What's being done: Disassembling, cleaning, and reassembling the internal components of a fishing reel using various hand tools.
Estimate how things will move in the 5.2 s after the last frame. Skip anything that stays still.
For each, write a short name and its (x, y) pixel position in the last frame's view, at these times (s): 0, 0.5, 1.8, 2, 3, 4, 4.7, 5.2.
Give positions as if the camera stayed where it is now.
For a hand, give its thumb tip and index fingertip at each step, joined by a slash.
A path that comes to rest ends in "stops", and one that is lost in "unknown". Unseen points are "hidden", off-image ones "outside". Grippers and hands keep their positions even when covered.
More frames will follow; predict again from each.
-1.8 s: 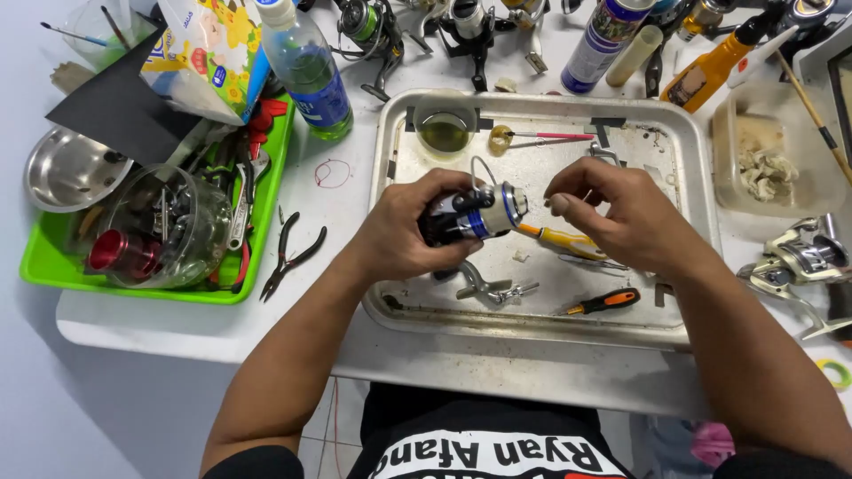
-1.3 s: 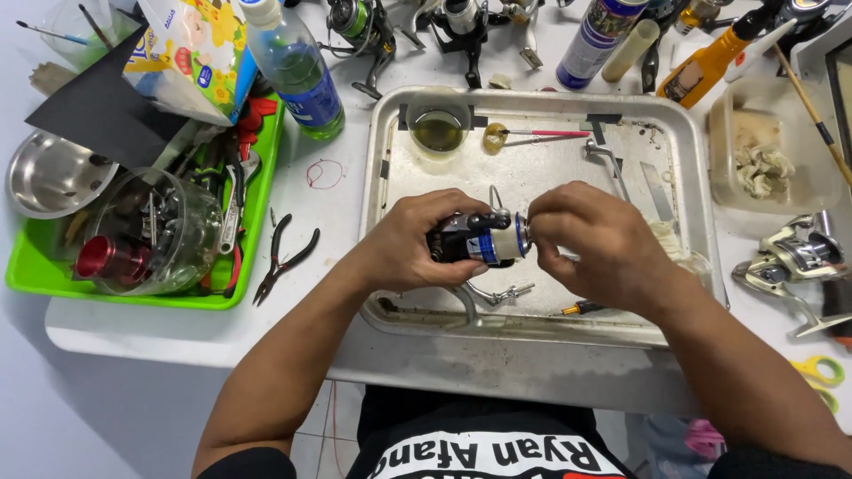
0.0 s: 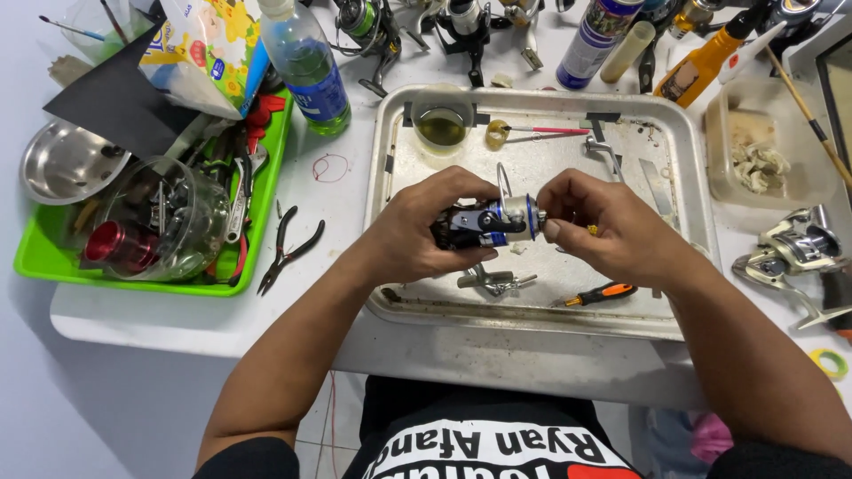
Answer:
black and silver spinning reel body: (463, 226) (470, 231) (469, 229) (469, 231) (481, 236) (485, 236) (477, 234) (478, 234)

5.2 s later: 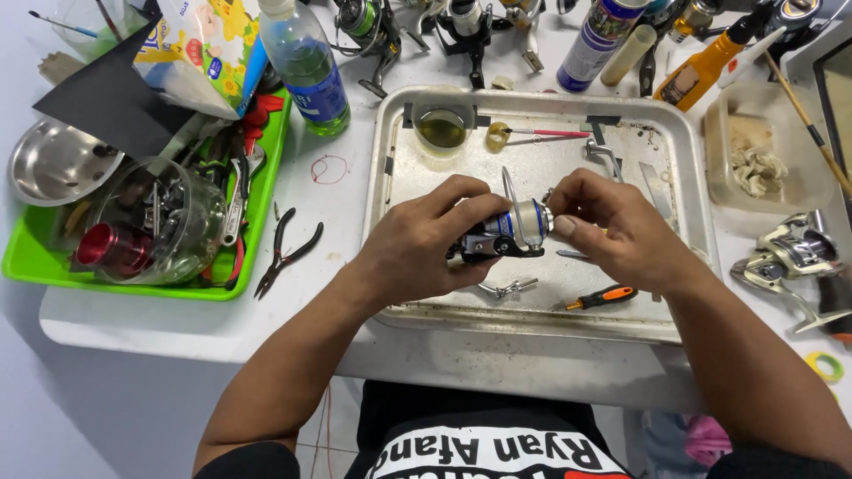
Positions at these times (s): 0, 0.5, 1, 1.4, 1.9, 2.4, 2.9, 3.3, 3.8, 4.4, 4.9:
left hand: (492, 251)/(510, 203) (494, 242)/(510, 206) (490, 242)/(506, 213) (499, 242)/(511, 215) (491, 230)/(509, 219) (491, 231)/(507, 210) (498, 239)/(513, 205) (508, 247)/(516, 198) (499, 247)/(510, 220) (499, 250)/(503, 203) (496, 260)/(501, 210)
right hand: (563, 230)/(554, 225) (571, 225)/(558, 222) (577, 228)/(574, 220) (567, 218)/(559, 223) (561, 228)/(553, 235) (564, 228)/(556, 223) (549, 231)/(547, 191) (557, 233)/(552, 176) (566, 229)/(559, 220) (573, 219)/(564, 207) (570, 229)/(559, 217)

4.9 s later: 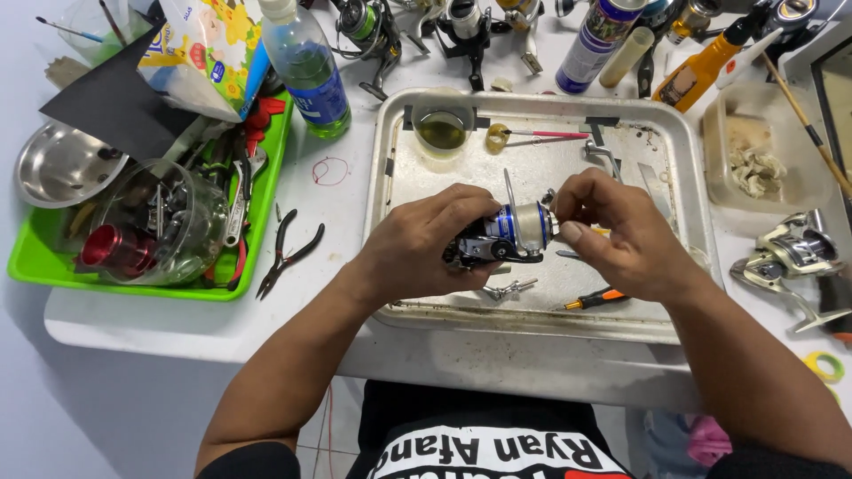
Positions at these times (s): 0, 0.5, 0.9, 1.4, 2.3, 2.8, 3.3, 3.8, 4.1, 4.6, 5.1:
black and silver spinning reel body: (479, 239) (479, 243) (479, 239) (436, 196) (406, 176) (408, 175) (416, 179) (427, 179) (434, 172) (446, 170) (472, 190)
blue and silver reel spool: (527, 225) (528, 231) (533, 223) (558, 185) (540, 167) (551, 186) (524, 176) (520, 160) (515, 162) stops
left hand: (495, 259)/(499, 210) (502, 265)/(502, 212) (509, 261)/(506, 199) (458, 221)/(452, 153) (388, 182)/(410, 136) (389, 181)/(410, 136) (401, 183)/(419, 139) (417, 190)/(432, 143) (433, 198)/(432, 139) (454, 203)/(431, 132) (478, 225)/(474, 157)
right hand: (568, 228)/(558, 216) (557, 221)/(554, 220) (554, 234)/(545, 199) (579, 166)/(566, 154) (553, 140)/(528, 150) (551, 155)/(517, 175) (528, 152)/(522, 145) (501, 166)/(515, 144) (506, 161)/(526, 118) (508, 206)/(495, 205) (554, 167)/(526, 171)

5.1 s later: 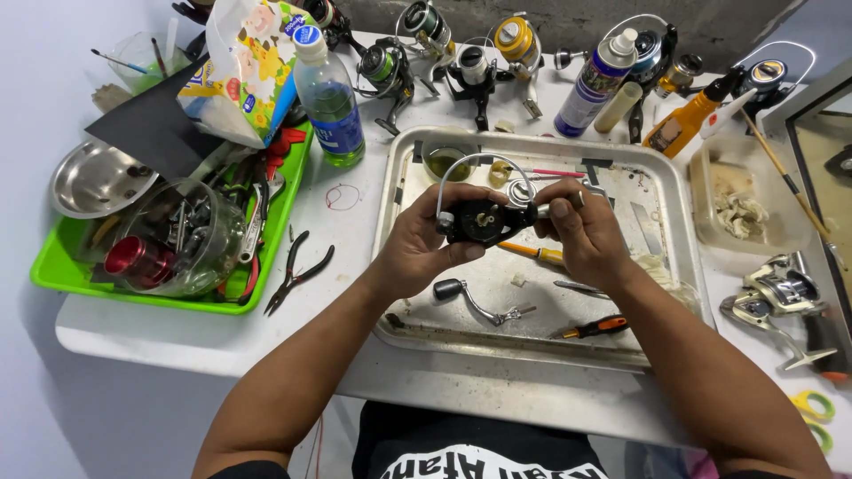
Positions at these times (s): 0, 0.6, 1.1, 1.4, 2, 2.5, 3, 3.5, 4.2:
black and silver spinning reel body: (481, 220) (475, 203) (461, 206) (450, 200) (450, 235) (452, 244) (454, 250) (448, 239) (445, 235)
yellow-handled screwdriver: (546, 255) (546, 255) (549, 255) (599, 197) (607, 238) (595, 243) (589, 248) (581, 246) (574, 233)
left hand: (486, 250)/(484, 189) (470, 219)/(479, 176) (482, 238)/(476, 187) (470, 223)/(456, 178) (463, 265)/(467, 222) (465, 271)/(482, 216) (467, 279)/(484, 220) (459, 267)/(475, 211) (456, 263)/(471, 213)
right hand: (557, 201)/(530, 204) (567, 186)/(534, 181) (562, 272)/(570, 260) (617, 224)/(619, 208) (620, 249)/(626, 227) (609, 252)/(610, 237) (601, 241)/(606, 250) (633, 256)/(611, 212) (619, 201)/(602, 197)

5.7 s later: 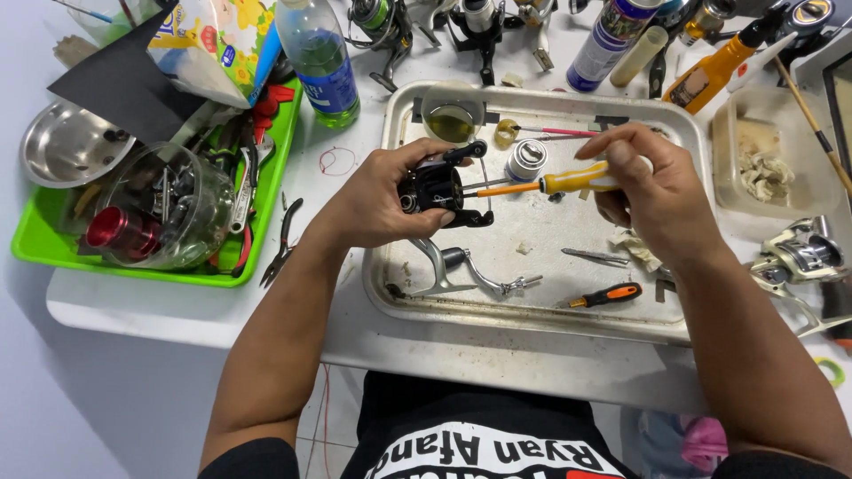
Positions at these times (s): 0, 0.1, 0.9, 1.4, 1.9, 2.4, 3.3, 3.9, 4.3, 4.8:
black and silver spinning reel body: (437, 188) (435, 187) (429, 225) (430, 204) (405, 162) (369, 126) (455, 156) (473, 174) (468, 180) (371, 120)
yellow-handled screwdriver: (570, 180) (569, 175) (598, 143) (582, 145) (591, 139) (555, 204) (545, 213) stops
left hand: (447, 219)/(462, 158) (447, 218)/(460, 159) (441, 165)/(450, 184) (430, 147)/(433, 170) (388, 110)/(424, 137) (321, 80)/(398, 126) (450, 164)/(451, 119) (466, 188)/(497, 141) (479, 216)/(498, 153) (388, 145)/(389, 85)
right hand: (613, 145)/(585, 159) (595, 184)/(598, 141) (634, 155)/(637, 130) (611, 154)/(616, 134) (619, 145)/(623, 131) (574, 217)/(571, 197) (554, 180)/(540, 190) (560, 168)/(559, 197) (557, 179)/(547, 186) (615, 161)/(606, 141)

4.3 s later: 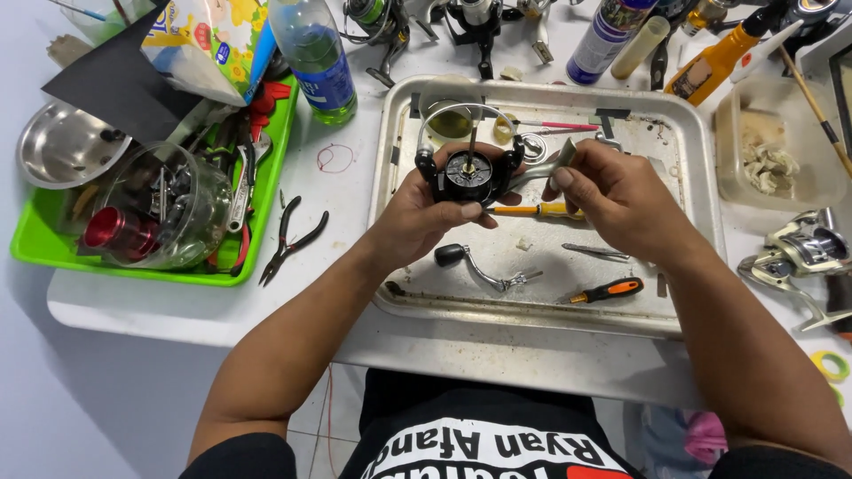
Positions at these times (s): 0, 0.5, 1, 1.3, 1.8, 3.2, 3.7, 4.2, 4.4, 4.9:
black and silver spinning reel body: (469, 174) (369, 114) (324, 103) (331, 104) (342, 105) (447, 165) (455, 182) (458, 196) (452, 180) (440, 153)
steel ring wrench: hidden hidden hidden hidden (721, 247) (588, 215) (571, 238) (543, 240) (564, 241) (704, 168)
left hand: (480, 211)/(499, 146) (386, 139)/(387, 78) (339, 124)/(336, 59) (348, 129)/(341, 64) (357, 132)/(350, 70) (463, 177)/(465, 126) (474, 193)/(485, 146) (479, 210)/(489, 159) (476, 197)/(484, 147) (460, 174)/(460, 122)
right hand: (559, 172)/(549, 180) (619, 153)/(610, 133) (736, 202)/(748, 203) (716, 228)/(731, 224) (727, 224)/(728, 228) (610, 226)/(602, 245) (589, 247)/(588, 264) (548, 246)/(557, 265) (574, 242)/(567, 264) (752, 179)/(680, 166)

